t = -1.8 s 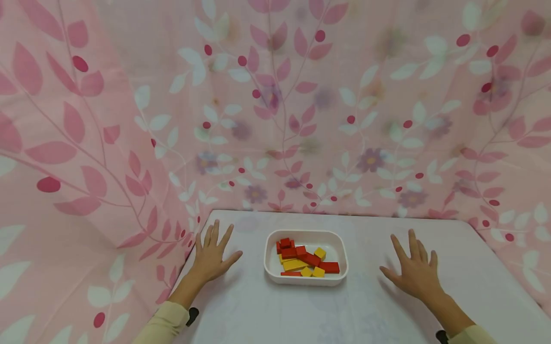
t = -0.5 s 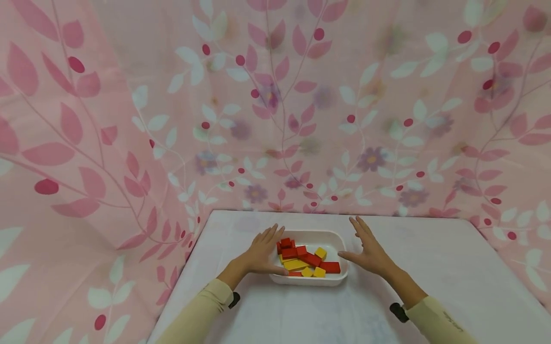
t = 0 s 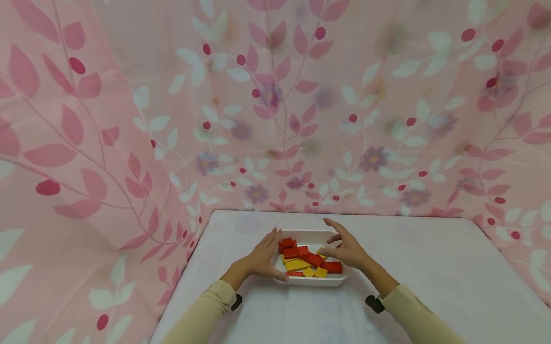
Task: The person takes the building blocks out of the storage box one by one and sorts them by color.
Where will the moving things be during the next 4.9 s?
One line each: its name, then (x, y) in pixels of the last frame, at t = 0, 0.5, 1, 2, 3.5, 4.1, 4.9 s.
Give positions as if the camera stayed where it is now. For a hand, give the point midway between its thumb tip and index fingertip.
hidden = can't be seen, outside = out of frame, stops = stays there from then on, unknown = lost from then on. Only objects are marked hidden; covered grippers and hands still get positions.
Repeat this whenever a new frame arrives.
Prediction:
small square red block: (303, 250) (303, 250) (303, 250) (302, 249) (301, 248) (301, 246) (311, 238)
right hand: (320, 237) (303, 242) (299, 247) (298, 252) (299, 251) (298, 249) (308, 241)

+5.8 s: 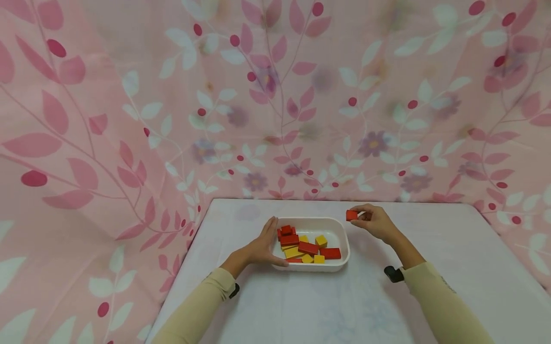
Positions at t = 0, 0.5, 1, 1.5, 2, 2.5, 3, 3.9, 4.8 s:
small square red block: (351, 215) (358, 225) (358, 232) stops
right hand: (350, 218) (356, 228) (356, 235) (355, 237) (355, 237) (355, 237) (354, 235) (359, 230) (350, 214)

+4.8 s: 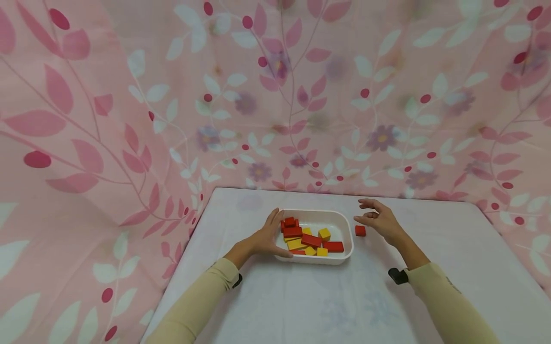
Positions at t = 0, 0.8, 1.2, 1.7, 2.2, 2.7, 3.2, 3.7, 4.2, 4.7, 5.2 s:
right hand: (356, 209) (335, 214) (323, 222) (313, 230) (309, 233) (307, 236) (307, 240) stops

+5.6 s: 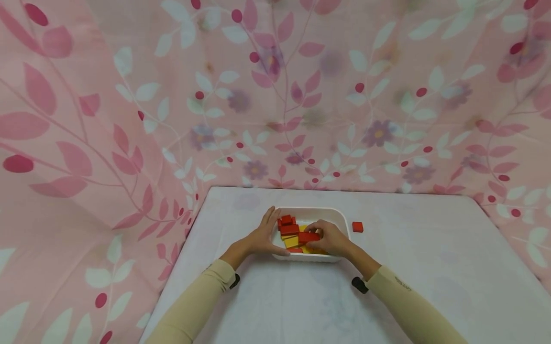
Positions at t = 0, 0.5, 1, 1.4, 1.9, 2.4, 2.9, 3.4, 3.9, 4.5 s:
long red block: (309, 237) (309, 238) (309, 237) (310, 234) (314, 230) (322, 228) (334, 224) (348, 223) (364, 219) (376, 223)
right hand: (303, 241) (303, 242) (304, 241) (304, 238) (309, 233) (318, 232) (330, 227) (344, 226) (360, 222) (373, 226)

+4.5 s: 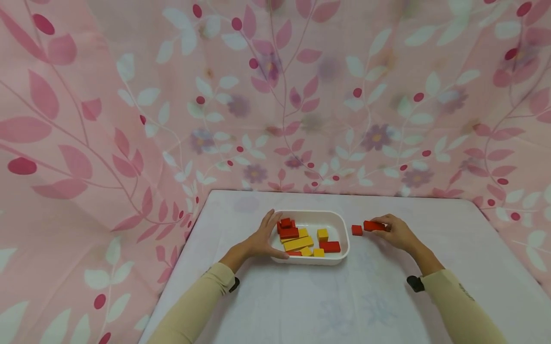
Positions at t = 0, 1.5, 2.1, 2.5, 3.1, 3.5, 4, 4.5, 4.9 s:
right hand: (371, 229) (366, 232) (366, 232) (367, 231) (369, 231) (370, 230) (378, 231) (372, 217) (352, 209)

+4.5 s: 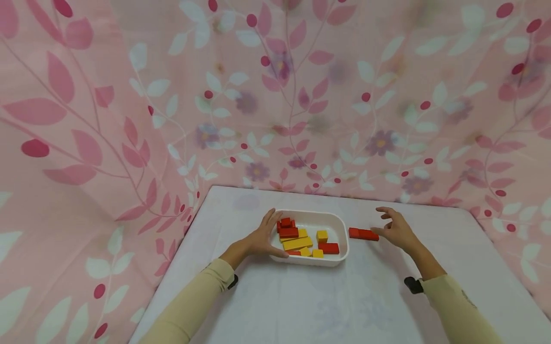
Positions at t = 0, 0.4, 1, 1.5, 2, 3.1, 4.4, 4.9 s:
right hand: (373, 220) (353, 212) (325, 218) (305, 222) (293, 227) (287, 230) (287, 235) (287, 238)

